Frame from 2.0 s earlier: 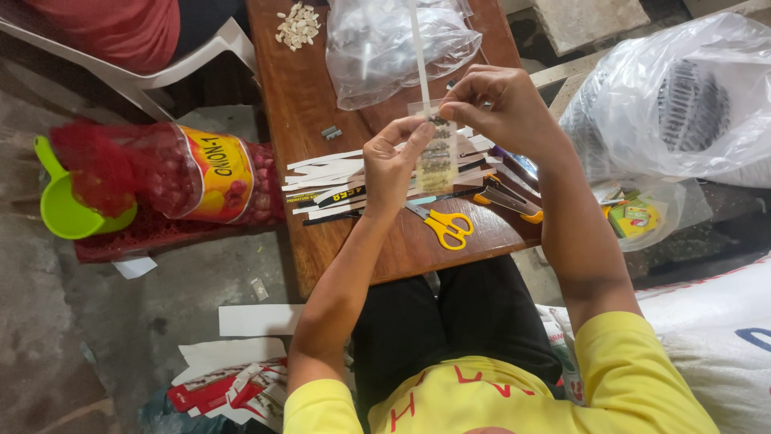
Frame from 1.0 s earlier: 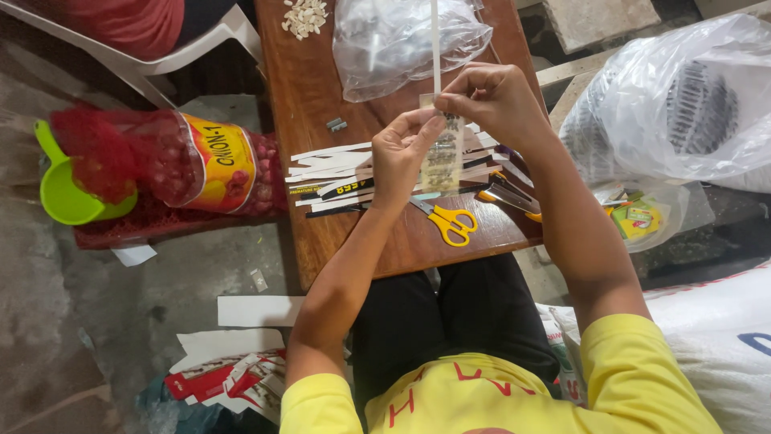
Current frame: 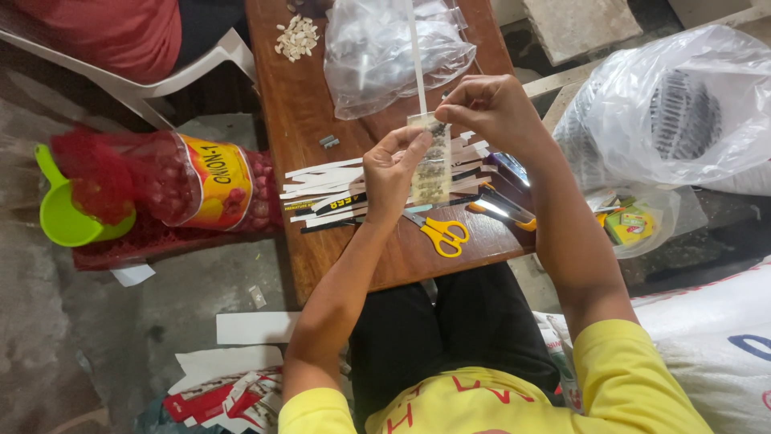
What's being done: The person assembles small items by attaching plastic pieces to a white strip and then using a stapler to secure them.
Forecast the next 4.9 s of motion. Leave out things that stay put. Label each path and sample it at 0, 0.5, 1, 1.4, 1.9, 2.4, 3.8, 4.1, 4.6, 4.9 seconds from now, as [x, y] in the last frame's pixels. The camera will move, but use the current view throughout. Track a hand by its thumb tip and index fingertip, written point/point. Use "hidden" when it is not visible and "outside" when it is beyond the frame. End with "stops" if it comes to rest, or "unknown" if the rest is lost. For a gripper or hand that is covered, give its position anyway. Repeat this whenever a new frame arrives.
white strip with small clear packets: [430, 157] [431, 156] [431, 154] [429, 159] [432, 163] [438, 167] [449, 167] [445, 170] stops
yellow and black stapler: [502, 209] [502, 209] [499, 197] [513, 180] [463, 103] [461, 104] [466, 104] [463, 104] [465, 101] [482, 96]
left hand: [428, 137]/[427, 131] [430, 139]/[427, 131] [428, 133]/[426, 125] [425, 135]/[423, 129] [433, 141]/[431, 132] stops
right hand: [435, 117]/[440, 117] [438, 114]/[437, 112] [488, 203]/[501, 173] [506, 198]/[510, 171] [438, 144]/[441, 75] [435, 132]/[446, 77] [443, 122]/[461, 90] [440, 122]/[457, 93] [441, 124]/[458, 89] [458, 120]/[466, 84]

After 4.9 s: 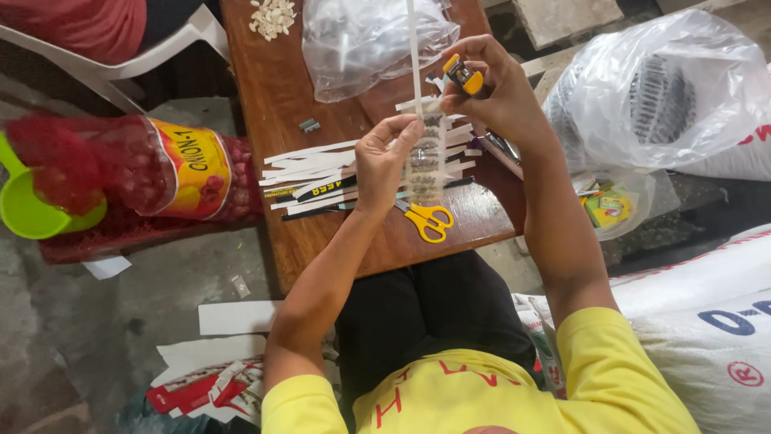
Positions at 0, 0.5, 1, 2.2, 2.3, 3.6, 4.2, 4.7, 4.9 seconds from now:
white strip with small clear packets: [424, 149] [429, 155] [430, 156] [428, 155] [427, 154] [426, 163] [417, 153] [305, 105] [299, 103]
yellow and black stapler: [465, 77] [461, 91] [454, 90] [453, 111] [460, 102] [450, 128] [480, 158] [472, 197] [472, 197]
clear plastic bag of packets: [375, 41] [375, 41] [375, 41] [375, 41] [375, 41] [375, 41] [375, 41] [375, 41] [354, 19]
left hand: [419, 127]/[421, 121] [425, 132]/[426, 124] [428, 136]/[430, 130] [428, 132]/[426, 123] [426, 132]/[423, 120] [427, 141]/[427, 124] [418, 134]/[416, 123] [268, 91]/[268, 81] [270, 91]/[267, 83]
right hand: [441, 102]/[449, 65] [435, 112]/[446, 80] [434, 119]/[440, 67] [439, 139]/[435, 96] [447, 133]/[445, 89] [424, 151]/[428, 121] [460, 181]/[462, 147] [445, 101]/[415, 83] [413, 52]/[385, 27]

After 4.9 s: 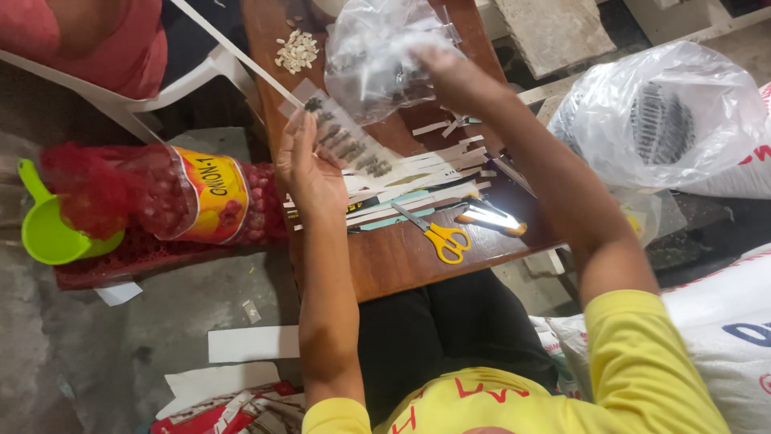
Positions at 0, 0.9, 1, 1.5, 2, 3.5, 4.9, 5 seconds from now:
white strip with small clear packets: [334, 130] [278, 135] [275, 135] [287, 136] [312, 133] [451, 165] [439, 173] [441, 172]
clear plastic bag of packets: [388, 55] [373, 72] [373, 73] [375, 77] [383, 75] [394, 78] stops
small clear packet with dark contents: hidden hidden hidden hidden hidden [460, 136] [440, 144] [442, 145]
left hand: [309, 120]/[305, 113] [241, 133]/[233, 123] [239, 134]/[229, 126] [250, 129]/[243, 119] [280, 122]/[273, 111] [448, 151]/[447, 143] [440, 150]/[440, 141] [442, 149]/[440, 143]
right hand: [433, 83]/[407, 62] [417, 87]/[391, 73] [403, 92]/[389, 92] [368, 139]/[381, 118] [381, 136]/[394, 129] [457, 121]/[458, 118] [437, 133]/[440, 124] [439, 129]/[442, 127]

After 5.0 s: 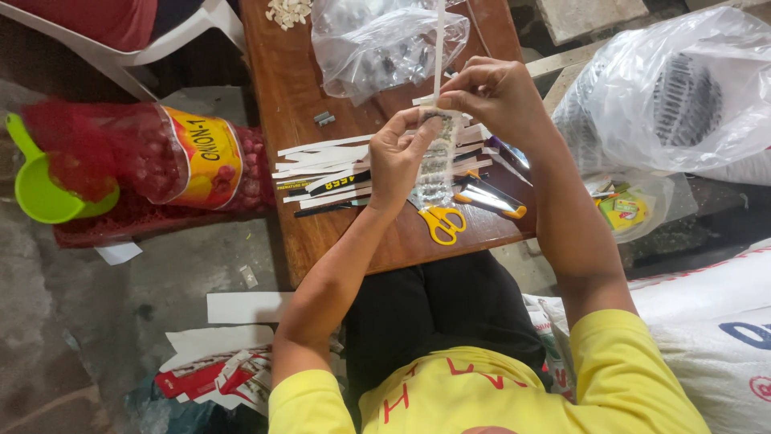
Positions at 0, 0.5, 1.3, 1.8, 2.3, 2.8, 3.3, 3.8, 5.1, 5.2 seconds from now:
yellow and black stapler: [490, 198] [490, 198] [476, 189] [506, 129] [489, 106] [499, 94] [465, 121] [467, 121] [505, 158] [487, 175]
left hand: [438, 123]/[437, 115] [435, 122]/[436, 115] [428, 113]/[426, 105] [434, 119]/[431, 111] [440, 121]/[438, 110] [437, 124]/[438, 114] [442, 135]/[442, 114] [443, 135]/[444, 116] [443, 130]/[444, 120] [427, 119]/[430, 107]
right hand: [436, 99]/[440, 98] [435, 96]/[440, 98] [473, 208]/[479, 170] [466, 143]/[486, 109] [452, 110]/[462, 113] [471, 123]/[485, 71] [450, 143]/[459, 110] [445, 149]/[455, 117] [490, 181]/[501, 149] [477, 195]/[493, 167]

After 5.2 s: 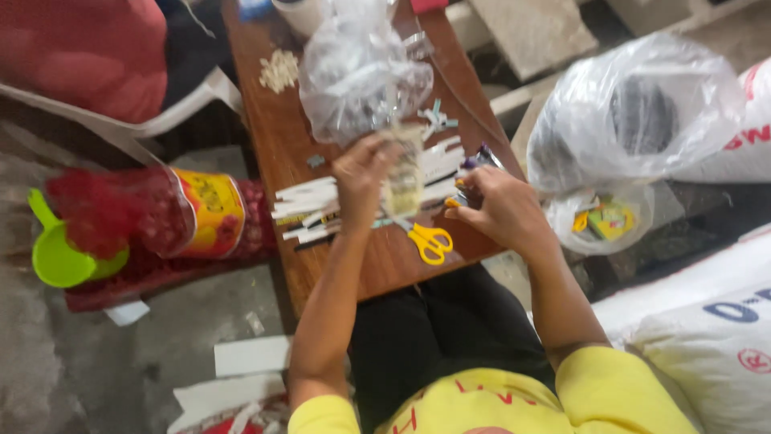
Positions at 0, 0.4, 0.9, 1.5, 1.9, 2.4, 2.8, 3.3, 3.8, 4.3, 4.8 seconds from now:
white strip with small clear packets: [402, 166] [302, 153] [319, 150] [404, 171] [412, 174] [414, 175] [419, 174] [413, 176] stops
yellow and black stapler: [465, 195] [465, 212] stops
small clear packet with dark contents: hidden hidden hidden [423, 112] [428, 107] [415, 138] [421, 141] [410, 147] stops
left hand: [400, 149]/[401, 139] [272, 140]/[265, 127] [292, 137]/[290, 128] [396, 147]/[396, 147] [403, 151]/[405, 143] [412, 156]/[409, 143] [416, 158]/[418, 148] [410, 154]/[412, 146] [406, 152]/[407, 145] stops
right hand: [456, 213]/[467, 186] [426, 132]/[427, 131] [379, 110]/[404, 107] [424, 115]/[425, 114] [440, 106]/[439, 104] [416, 124]/[413, 115] [419, 131]/[424, 131] [408, 137]/[417, 138] [414, 127]/[412, 120] [405, 135]/[416, 134] [401, 136]/[409, 135]

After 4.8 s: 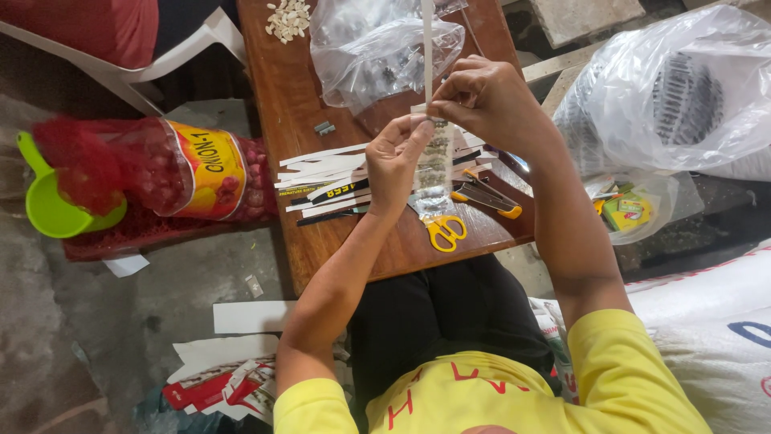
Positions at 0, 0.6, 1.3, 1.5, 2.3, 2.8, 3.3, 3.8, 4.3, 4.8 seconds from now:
yellow and black stapler: [487, 197] [487, 197] [487, 197] [474, 193] [486, 32] [489, 49] [475, 90] [455, 120] [451, 122] [448, 121]
right hand: [428, 109]/[437, 108] [436, 117]/[439, 113] [478, 183]/[478, 152] [462, 219]/[472, 167] [471, 61]/outside [480, 69]/[483, 18] [463, 113]/[452, 75] [437, 147]/[438, 108] [430, 144]/[437, 109] [426, 141]/[438, 116]

